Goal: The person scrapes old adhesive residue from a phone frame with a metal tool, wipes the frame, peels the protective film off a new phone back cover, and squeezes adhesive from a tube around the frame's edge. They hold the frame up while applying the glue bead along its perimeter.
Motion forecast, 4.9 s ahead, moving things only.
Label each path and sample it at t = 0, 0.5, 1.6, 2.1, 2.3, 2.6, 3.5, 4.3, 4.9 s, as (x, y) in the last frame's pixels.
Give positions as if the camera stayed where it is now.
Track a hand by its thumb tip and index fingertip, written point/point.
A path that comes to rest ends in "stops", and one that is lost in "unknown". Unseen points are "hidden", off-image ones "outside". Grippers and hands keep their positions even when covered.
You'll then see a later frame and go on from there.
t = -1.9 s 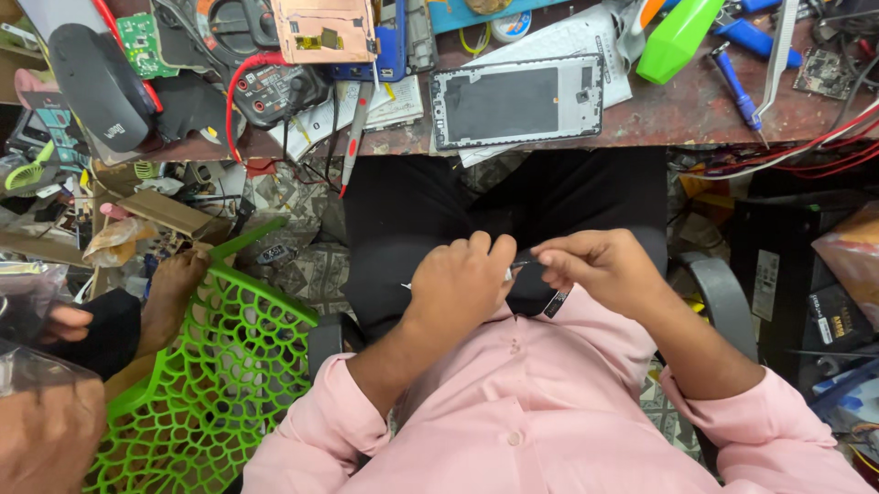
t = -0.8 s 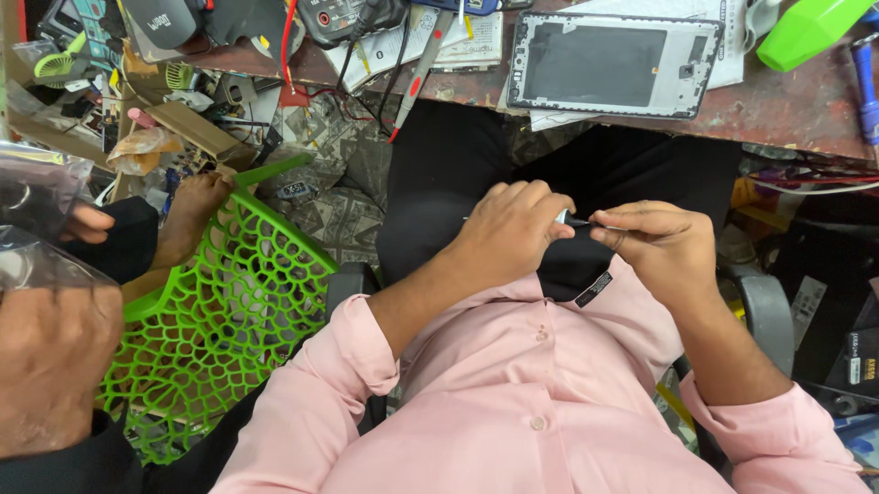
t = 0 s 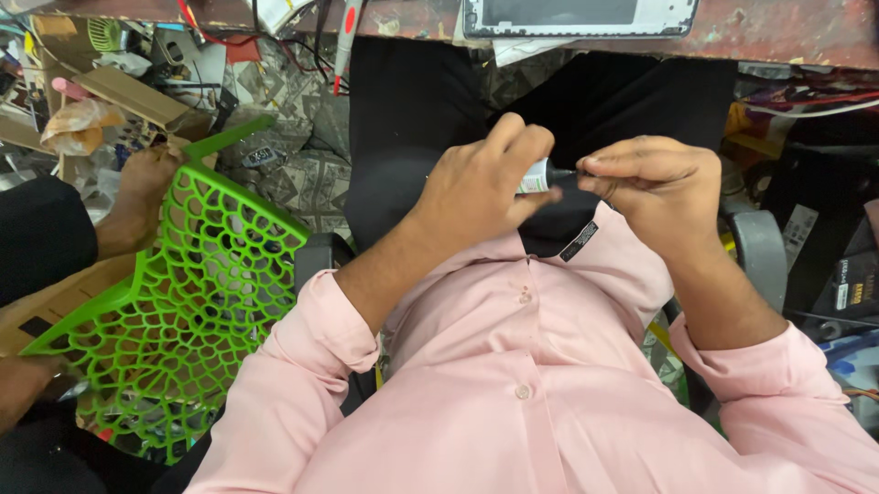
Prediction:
white adhesive tube with black nozzle: (525, 177) (488, 159) (547, 257) (621, 197) (611, 199) (604, 173) (733, 109) outside (842, 89)
silver and black phone frame: (578, 14) (578, 14) (578, 14) (578, 14) (578, 14) (578, 14) (578, 14) (578, 14) outside
left hand: (562, 204)/(544, 150) (549, 188)/(551, 140) (582, 291)/(588, 248) (657, 227)/(656, 159) (651, 232)/(638, 162) (617, 205)/(621, 137) (566, 276)/(578, 218) (608, 191)/(598, 161) (642, 30)/(633, 60)
right hand: (586, 182)/(591, 163) (557, 184)/(567, 162) (750, 310)/(752, 313) unknown

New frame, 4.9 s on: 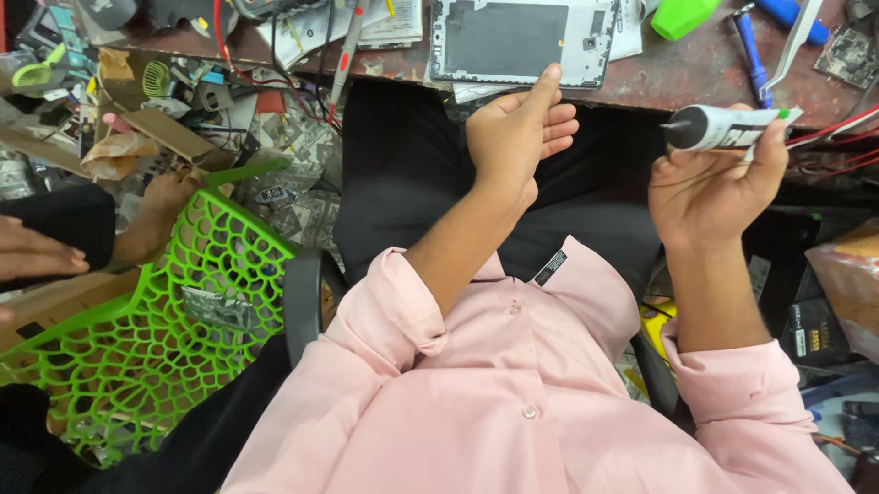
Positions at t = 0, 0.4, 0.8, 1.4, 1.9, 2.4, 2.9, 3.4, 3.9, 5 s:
white adhesive tube with black nozzle: (728, 129) (707, 135) (716, 131) (719, 156) (602, 174) (516, 234) (514, 246) (525, 251) (511, 246) (527, 249)
silver and black phone frame: (522, 41) (517, 60) (511, 108) (482, 161) (449, 154) (435, 162) (439, 169) stops
left hand: (555, 72)/(558, 100) (537, 93)/(525, 101) (510, 133)/(528, 98) (416, 132)/(488, 102) (396, 142)/(460, 90) (385, 157)/(454, 106) (399, 188)/(474, 128) (395, 193)/(475, 133) (394, 199)/(473, 138) (391, 199)/(470, 139)
right hand: (783, 131)/(732, 130) (758, 136)/(710, 134) (769, 135)/(720, 138) (772, 196)/(712, 143) (659, 218)/(643, 151) (510, 239)/(549, 224) (507, 238)/(549, 236) (526, 275)/(567, 266) (517, 289)/(551, 265) (533, 272)/(566, 274)

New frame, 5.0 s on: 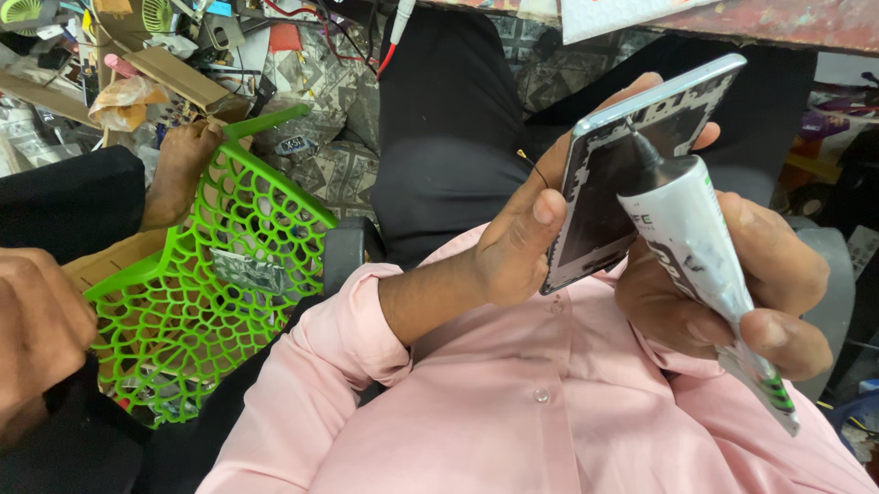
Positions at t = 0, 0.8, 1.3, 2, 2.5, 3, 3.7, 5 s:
white adhesive tube with black nozzle: (703, 261) (722, 275) (728, 272) (732, 263) (724, 274) (722, 269) (721, 275) outside
silver and black phone frame: (629, 172) (631, 174) (631, 173) (617, 176) (635, 201) (636, 198) (634, 195) (720, 65)
left hand: (546, 202)/(631, 107) (552, 203)/(634, 120) (555, 207)/(637, 124) (519, 195)/(627, 88) (522, 219)/(650, 136) (521, 219)/(646, 131) (523, 213)/(642, 127) outside
right hand: (710, 292)/(771, 301) (774, 287)/(685, 228) (804, 296)/(710, 216) (689, 324)/(758, 193) (680, 359)/(741, 253) (691, 359)/(733, 265) (721, 363)/(727, 275) outside

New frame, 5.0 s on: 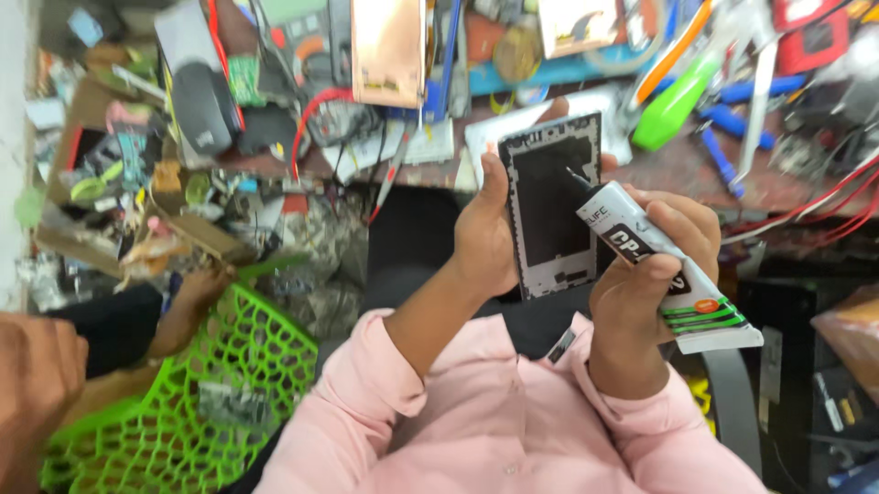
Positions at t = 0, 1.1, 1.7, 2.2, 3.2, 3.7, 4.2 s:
white adhesive tube with black nozzle: (652, 261) (612, 270) (612, 287) (620, 286) (628, 288) (632, 285) (641, 289)
silver and black phone frame: (554, 206) (576, 212) (578, 224) (579, 224) (583, 226) (584, 226) (590, 229)
left hand: (480, 156)/(558, 124) (502, 177)/(593, 132) (503, 191)/(598, 140) (504, 191)/(594, 146) (512, 193)/(596, 160) stops
right hand: (662, 267)/(660, 204) (609, 289)/(623, 236) (614, 303)/(631, 251) (626, 310)/(644, 253) (632, 307)/(649, 249) (636, 310)/(652, 251) (640, 311)/(658, 252)

